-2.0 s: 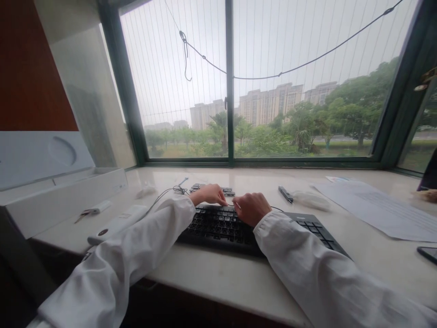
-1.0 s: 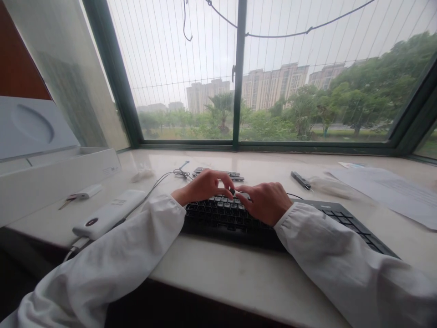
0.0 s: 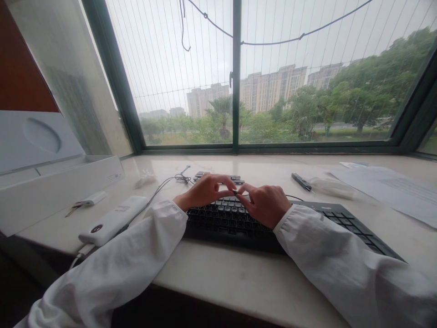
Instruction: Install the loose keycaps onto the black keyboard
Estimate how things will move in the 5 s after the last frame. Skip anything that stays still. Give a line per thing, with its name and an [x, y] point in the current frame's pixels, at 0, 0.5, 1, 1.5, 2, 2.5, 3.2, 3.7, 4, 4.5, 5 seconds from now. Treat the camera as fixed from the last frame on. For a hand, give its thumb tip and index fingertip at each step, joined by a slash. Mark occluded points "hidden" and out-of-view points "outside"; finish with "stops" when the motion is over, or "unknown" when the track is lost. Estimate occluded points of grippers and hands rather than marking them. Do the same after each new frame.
small black keycap: [235, 192] [236, 194] [232, 203] [229, 214] [230, 202] [232, 198] [234, 194] [234, 196] [232, 196] [215, 204] [216, 206]
left hand: [236, 194]/[235, 191] [238, 192]/[240, 190] [228, 193]/[227, 191] [229, 220]/[233, 213] [229, 206]/[230, 202] [230, 205]/[236, 196] [232, 192]/[236, 189] [233, 199]/[234, 194] [231, 203]/[235, 197] [213, 207]/[218, 202] [214, 210]/[218, 204]
right hand: [238, 195]/[241, 191] [235, 195]/[235, 198] [240, 195]/[238, 197] [239, 197]/[238, 198] [235, 201]/[234, 199] [232, 199]/[235, 201] [233, 198]/[237, 202] [232, 201]/[236, 202] stops

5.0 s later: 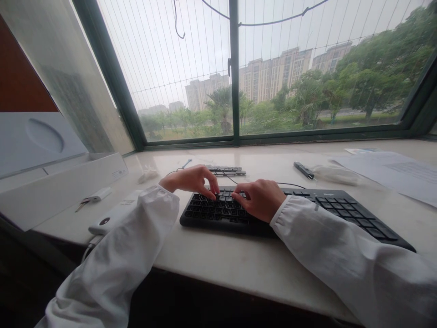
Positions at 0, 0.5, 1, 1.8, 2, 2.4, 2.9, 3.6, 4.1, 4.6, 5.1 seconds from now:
left hand: [215, 201]/[219, 195] [215, 201]/[218, 196] [216, 202]/[219, 197] [218, 202]/[220, 197] [218, 202]/[220, 196] [215, 202]/[216, 194] [216, 196]/[211, 192] [216, 199]/[207, 182] [214, 196]/[209, 181] [213, 180]/[199, 171] [206, 174]/[197, 174]
right hand: [233, 194]/[236, 194] [233, 195]/[235, 196] [233, 195]/[235, 196] [231, 195]/[234, 196] [230, 197]/[232, 197] [226, 204]/[219, 197] [227, 203]/[220, 200] [226, 202]/[224, 206] [228, 205]/[223, 203] [228, 202]/[225, 203] [228, 199]/[219, 193]

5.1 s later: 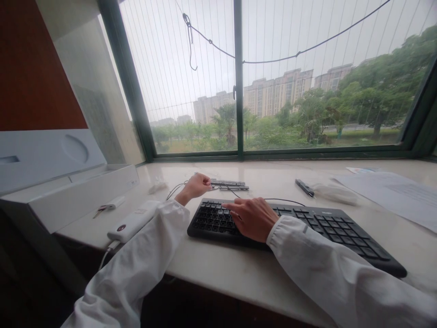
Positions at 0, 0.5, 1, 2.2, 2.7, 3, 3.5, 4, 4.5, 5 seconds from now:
dark gray brush with wire keycap puller: [305, 188] [305, 188] [305, 188] [305, 188] [305, 188] [299, 185] [302, 187] [281, 178] [235, 188] [220, 194]
left hand: [212, 188]/[203, 187] [217, 191]/[205, 190] [220, 215]/[223, 210] [220, 215]/[227, 200] [220, 214]/[225, 199] [221, 213]/[225, 200] [221, 213]/[225, 201] [223, 190]/[222, 188] [234, 201]/[239, 199] [225, 189]/[224, 196]
right hand: [232, 213]/[224, 207] [226, 214]/[219, 211] [243, 198]/[238, 198] [294, 182]/[298, 185] [296, 191]/[306, 192] [300, 191]/[307, 190] [305, 192]/[315, 193] [291, 176]/[295, 178] [253, 175]/[256, 179] [232, 203]/[234, 201]

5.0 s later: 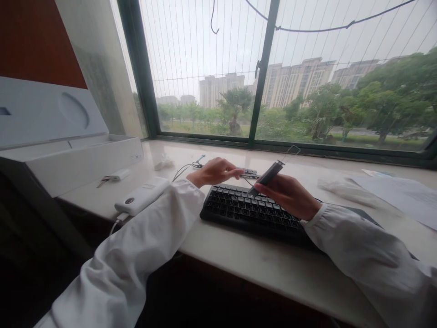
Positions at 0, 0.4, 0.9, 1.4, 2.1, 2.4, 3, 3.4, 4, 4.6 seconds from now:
dark gray brush with wire keycap puller: [268, 177] [234, 184] [230, 184] [243, 181] [232, 190] [239, 182] [233, 182] [231, 185] [230, 192] [235, 183]
left hand: [245, 174]/[239, 182] [230, 169]/[219, 178] [231, 177]/[223, 184] stops
right hand: [255, 190]/[253, 188] [233, 195]/[236, 192] [233, 196]/[233, 191] [239, 190]/[238, 184] [232, 200]/[233, 194] [238, 193]/[237, 190] [232, 195]/[236, 191] [232, 197]/[234, 191] [231, 201]/[231, 195] [234, 196]/[236, 191]

